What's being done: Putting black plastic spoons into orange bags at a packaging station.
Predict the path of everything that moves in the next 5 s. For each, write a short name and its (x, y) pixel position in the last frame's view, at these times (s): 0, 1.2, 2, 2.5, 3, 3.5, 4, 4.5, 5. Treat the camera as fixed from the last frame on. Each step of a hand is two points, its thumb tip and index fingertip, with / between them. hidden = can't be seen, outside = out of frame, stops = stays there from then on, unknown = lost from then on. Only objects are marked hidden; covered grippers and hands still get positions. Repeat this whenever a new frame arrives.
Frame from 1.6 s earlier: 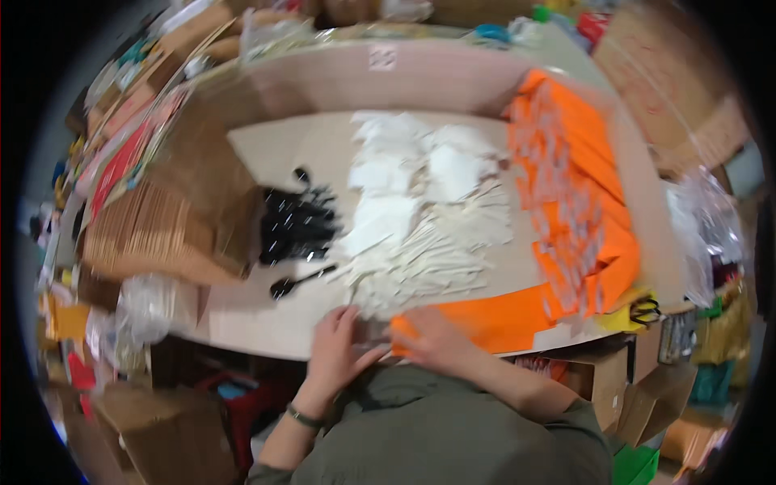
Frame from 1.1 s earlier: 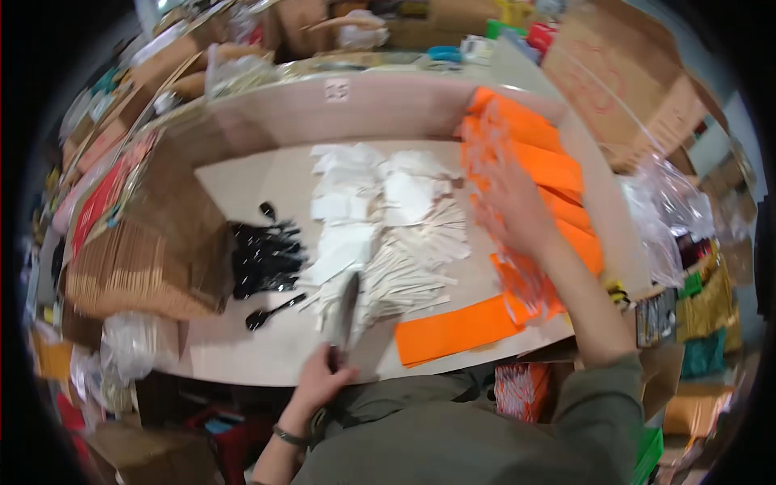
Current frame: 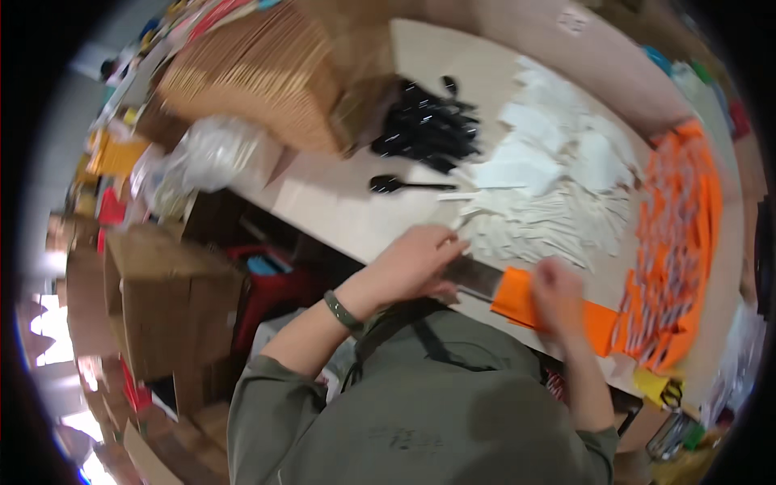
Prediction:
metal loading scoop: (474, 278) (463, 266) stops
black plastic spoon: (403, 184) (403, 184) (407, 191) (430, 239) (448, 276) (462, 274) (462, 274) (462, 274) hidden
white folded napkin: hidden hidden (455, 266) (459, 271) (469, 270) (487, 275) (487, 275) (487, 275) hidden
wooden chopsticks: hidden hidden hidden hidden hidden hidden hidden (440, 259) (483, 264)
left hand: (449, 281)/(464, 246) (326, 389)/(333, 383) (402, 204)/(402, 189) (410, 251)/(421, 236) (433, 259)/(430, 253) (296, 86)/(284, 87) (250, 74)/(253, 64) (386, 245)/(386, 241) (479, 275)/(479, 256)
right hand: (538, 271)/(540, 277) (536, 203)/(539, 197) (478, 276)/(481, 271) (477, 290)/(484, 282) (484, 307)/(478, 290) (488, 305)/(483, 291) (497, 302)/(496, 281) (497, 313)/(486, 296) (487, 310)/(502, 286)

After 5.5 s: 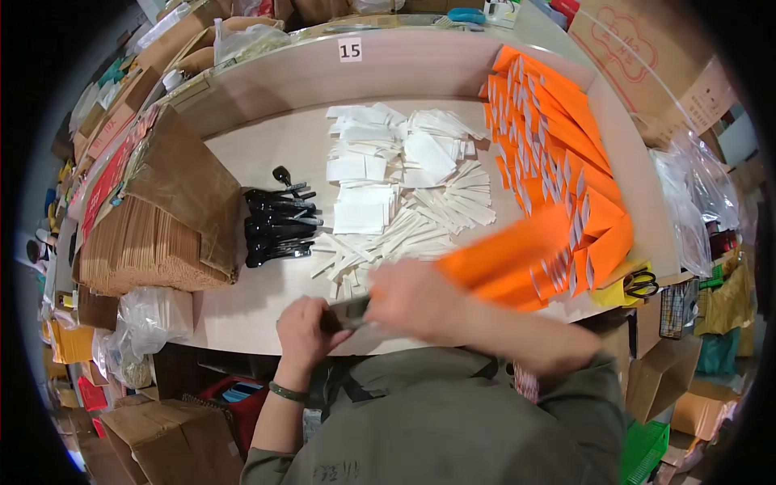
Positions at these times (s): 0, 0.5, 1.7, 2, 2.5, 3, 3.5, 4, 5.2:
metal loading scoop: (350, 313) (452, 323) (343, 327) stops
orange bag: (509, 291) (486, 296) (459, 305) (459, 305) (459, 305) (459, 305) (459, 305) (459, 305) (467, 297)
black plastic spoon: hidden hidden hidden hidden hidden hidden (313, 300) (376, 329) (353, 325)
white folded napkin: hidden hidden hidden hidden (364, 210) (350, 316) (348, 336) hidden (371, 316)
left hand: (348, 329)/(324, 311) (418, 364)/(424, 336) (314, 323)/(306, 306) (285, 254)/(280, 236) (290, 234)/(289, 227) (290, 238)/(286, 232) (318, 305)/(315, 296) (370, 342)/(374, 331) (281, 327)/(283, 325)
right hand: (380, 318)/(390, 313) (428, 336)/(432, 312) (376, 265)/(382, 261) (364, 258)/(370, 253) (384, 214)/(387, 212) (382, 321)/(385, 317) (372, 338)/(376, 333) (410, 341)/(391, 322) (407, 329)/(388, 321)

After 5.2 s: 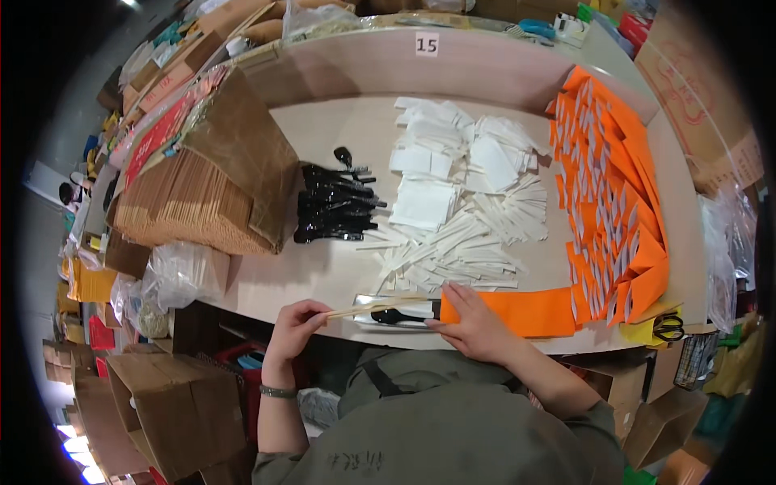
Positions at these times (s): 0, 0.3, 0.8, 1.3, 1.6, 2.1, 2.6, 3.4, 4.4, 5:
metal loading scoop: (398, 310) (398, 310) (398, 310) (389, 274) (485, 327) (434, 268) (412, 325) (395, 315) stops
orange bag: (512, 312) (505, 321) (506, 324) (619, 230) hidden hidden hidden hidden hidden hidden
white folded napkin: hidden hidden hidden hidden hidden hidden hidden (424, 213) (398, 315) (407, 314)
wooden chopsticks: (376, 307) (396, 310) hidden hidden hidden hidden hidden hidden hidden hidden
left hand: (319, 310)/(321, 308) (360, 312)/(356, 307) (436, 328)/(434, 305) (379, 311)/(360, 295) (445, 368)/(461, 330) (407, 300)/(395, 277) (399, 349)/(405, 303) (339, 274)/(337, 259) (356, 213)/(352, 212) (345, 230)/(338, 221)
right hand: (444, 333)/(428, 322) (437, 343)/(420, 330) (437, 341)/(438, 315) (496, 227)/(516, 223) (500, 336)/(508, 311) (447, 316)/(466, 318) (435, 323)/(442, 323) (443, 222)/(443, 220) (421, 316)/(426, 312) (456, 319)/(459, 314)

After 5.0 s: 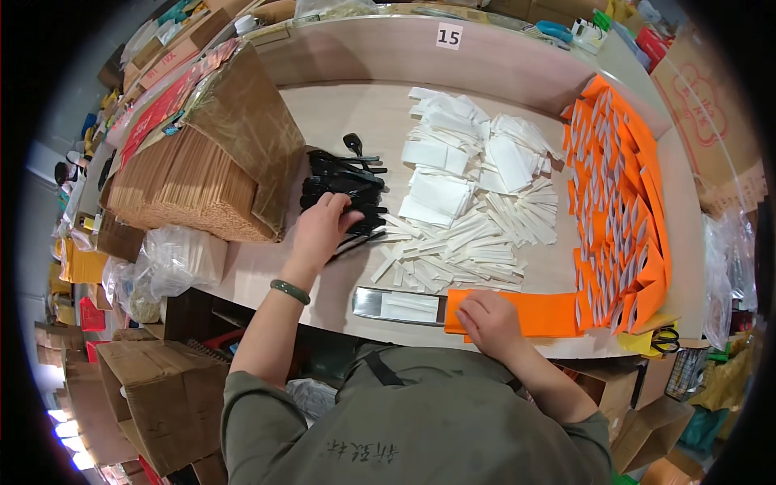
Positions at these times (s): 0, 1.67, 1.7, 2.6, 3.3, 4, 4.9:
metal loading scoop: (399, 307) (399, 307) (399, 307) (399, 303) (405, 309) (440, 277) (425, 274)
orange bag: (521, 314) (521, 314) (521, 314) (505, 321) (562, 307) hidden hidden
black plastic spoon: (352, 209) (394, 308) (394, 308) (389, 306) hidden hidden hidden
wooden chopsticks: hidden (201, 189) (199, 194) (399, 291) hidden hidden hidden
left hand: (353, 216)/(346, 206) (198, 188)/(193, 184) (190, 197)/(184, 189) (383, 297)/(364, 274) (396, 316)/(381, 293) (431, 334)/(435, 316) (420, 326)/(425, 314)
right hand: (462, 314)/(465, 309) (444, 333)/(433, 319) (445, 332)/(433, 318) (436, 339)/(442, 308) (443, 320)/(445, 314) (666, 167)/(676, 150) (664, 209)/(666, 214)

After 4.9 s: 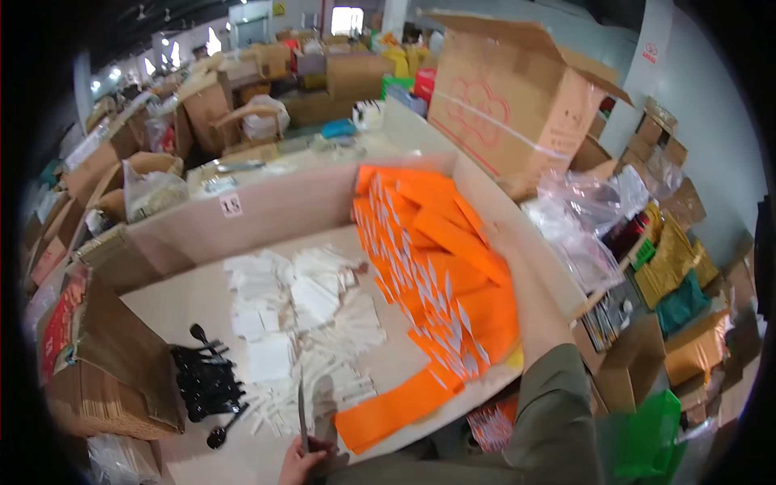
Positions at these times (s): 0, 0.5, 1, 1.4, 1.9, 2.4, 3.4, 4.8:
metal loading scoop: (302, 416) (292, 410) (298, 410) (347, 422) (316, 396) (321, 447) (302, 453) (302, 453)
orange bag: (398, 409) (398, 409) (398, 409) (398, 409) (394, 409) (404, 403) (381, 416) (400, 404)
black plastic spoon: (224, 429) (224, 429) (224, 429) (224, 429) (224, 429) (224, 429) (239, 423) (291, 456)
white folded napkin: hidden hidden hidden hidden hidden hidden (285, 344) (310, 448)
left hand: (323, 457)/(323, 446) (315, 452)/(312, 444) (321, 453)/(318, 446) (357, 469)/(355, 445) (311, 439)/(294, 426) (310, 478)/(287, 450) (242, 432)/(236, 427) (285, 462)/(282, 459)
right hand: (485, 231)/(492, 231) (456, 242)/(456, 232) (458, 269)/(465, 253) (410, 360)/(398, 350) (358, 439)/(370, 425) (355, 428)/(363, 425) (297, 348)/(298, 346) (340, 444)/(332, 436)

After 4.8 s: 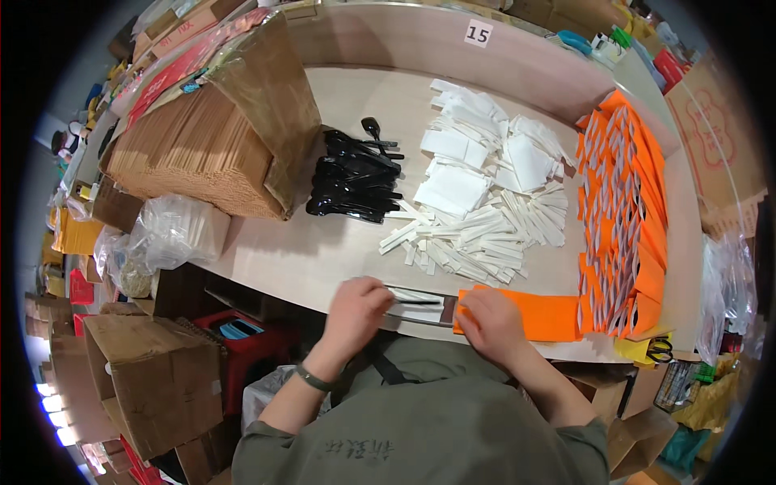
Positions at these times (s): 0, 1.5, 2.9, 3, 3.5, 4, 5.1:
metal loading scoop: (418, 307) (418, 307) (423, 245) (447, 271) (439, 281) (422, 312) (405, 287)
orange bag: (526, 315) (519, 314) (660, 211) hidden hidden hidden hidden
orange bag: hidden hidden (531, 320) (531, 320) (533, 313) (521, 313) (489, 306)
left hand: (388, 303)/(389, 299) (331, 290)/(335, 288) (411, 303)/(398, 288) (426, 324)/(430, 303) (409, 314)/(396, 288) (398, 329)/(407, 295) (367, 203)/(366, 192)
right hand: (463, 317)/(462, 305) (459, 329)/(443, 314) (580, 211)/(593, 210) (539, 282)/(549, 267) (462, 308)/(481, 317) (448, 311)/(456, 315) (468, 195)/(469, 194)

